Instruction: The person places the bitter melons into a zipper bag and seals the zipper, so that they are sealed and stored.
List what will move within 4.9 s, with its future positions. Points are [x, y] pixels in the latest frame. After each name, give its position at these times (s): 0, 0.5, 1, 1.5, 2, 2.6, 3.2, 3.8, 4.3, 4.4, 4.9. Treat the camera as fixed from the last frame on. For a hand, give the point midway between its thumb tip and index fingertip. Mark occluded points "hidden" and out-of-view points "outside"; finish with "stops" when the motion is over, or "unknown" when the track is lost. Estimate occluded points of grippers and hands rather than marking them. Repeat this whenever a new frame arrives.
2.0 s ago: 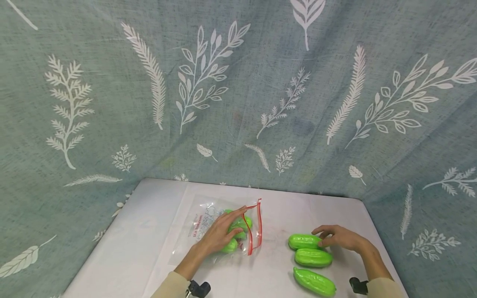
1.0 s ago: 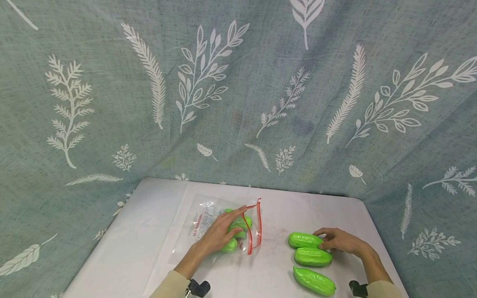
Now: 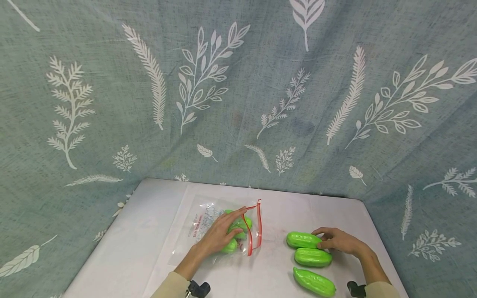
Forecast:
green bitter melon: [304, 240] [303, 238] [301, 234] [294, 228] [282, 224] [273, 220] [266, 219] [264, 218] stops
right hand: [304, 239] [303, 237] [300, 233] [293, 227] [282, 222] [273, 220] [267, 221] [263, 221] stops

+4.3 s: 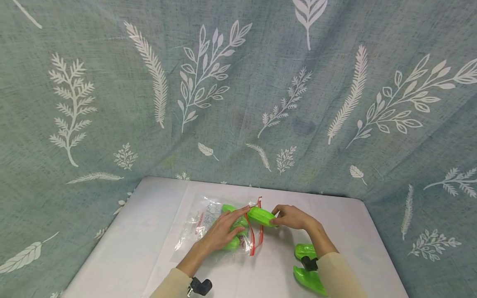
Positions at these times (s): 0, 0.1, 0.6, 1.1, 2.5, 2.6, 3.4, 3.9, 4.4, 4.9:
green bitter melon: [263, 217] [262, 217] [263, 217] [259, 218] [254, 216] [254, 216] [250, 215] [248, 214] [243, 213] [240, 216]
right hand: [261, 219] [261, 219] [262, 220] [258, 220] [255, 219] stops

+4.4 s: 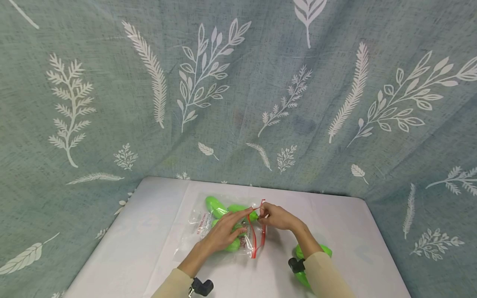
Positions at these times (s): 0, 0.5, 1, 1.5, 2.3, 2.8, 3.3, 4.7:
green bitter melon: [313, 252] [313, 252] [313, 252] [313, 252] [313, 252] [314, 253] [314, 253] [303, 242]
right hand: [251, 218] [254, 217] [256, 218] [267, 217] [304, 230] [313, 244] [314, 251] [302, 240]

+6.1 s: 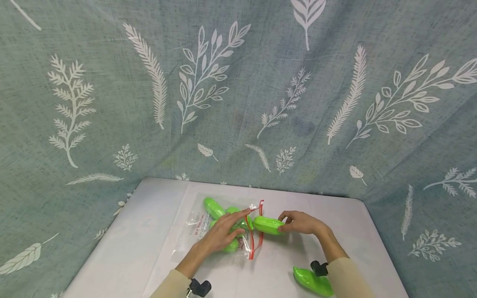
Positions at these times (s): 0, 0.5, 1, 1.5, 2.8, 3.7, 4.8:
green bitter melon: [270, 225] [265, 225] [262, 224] [260, 222] [254, 224] [245, 231] [244, 233]
right hand: [269, 226] [264, 226] [260, 224] [257, 222] [251, 228] [246, 235] [253, 231]

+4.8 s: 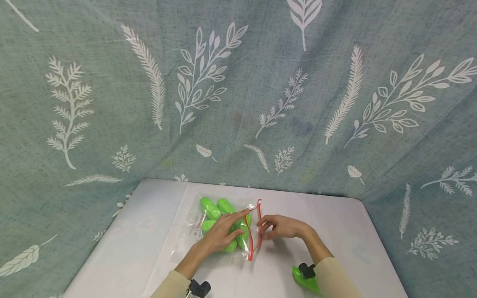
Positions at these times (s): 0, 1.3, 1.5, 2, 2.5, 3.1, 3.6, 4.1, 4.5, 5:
green bitter melon: [309, 281] [309, 281] [313, 282] [312, 281] [312, 281] [307, 276] [295, 264] [280, 254] [269, 239] [262, 228]
right hand: [252, 231] [286, 263] [288, 265] [287, 269] [285, 272] [280, 262] [272, 246] [266, 232] [264, 220] [262, 212]

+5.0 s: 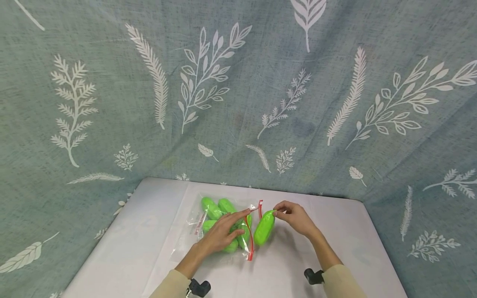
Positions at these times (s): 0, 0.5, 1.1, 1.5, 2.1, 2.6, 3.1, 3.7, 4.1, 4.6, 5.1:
green bitter melon: [264, 228] [258, 232] [257, 233] [256, 231] [253, 233] [249, 233] [245, 233] stops
left hand: [238, 222] [239, 222] [239, 222] [239, 221] [239, 222] [239, 222] [239, 222] [239, 223] [240, 224] [241, 221] [233, 207]
right hand: [264, 212] [258, 216] [255, 218] [255, 221] [251, 225] [247, 228] [245, 229] [243, 231] [247, 230] [260, 222] [267, 207]

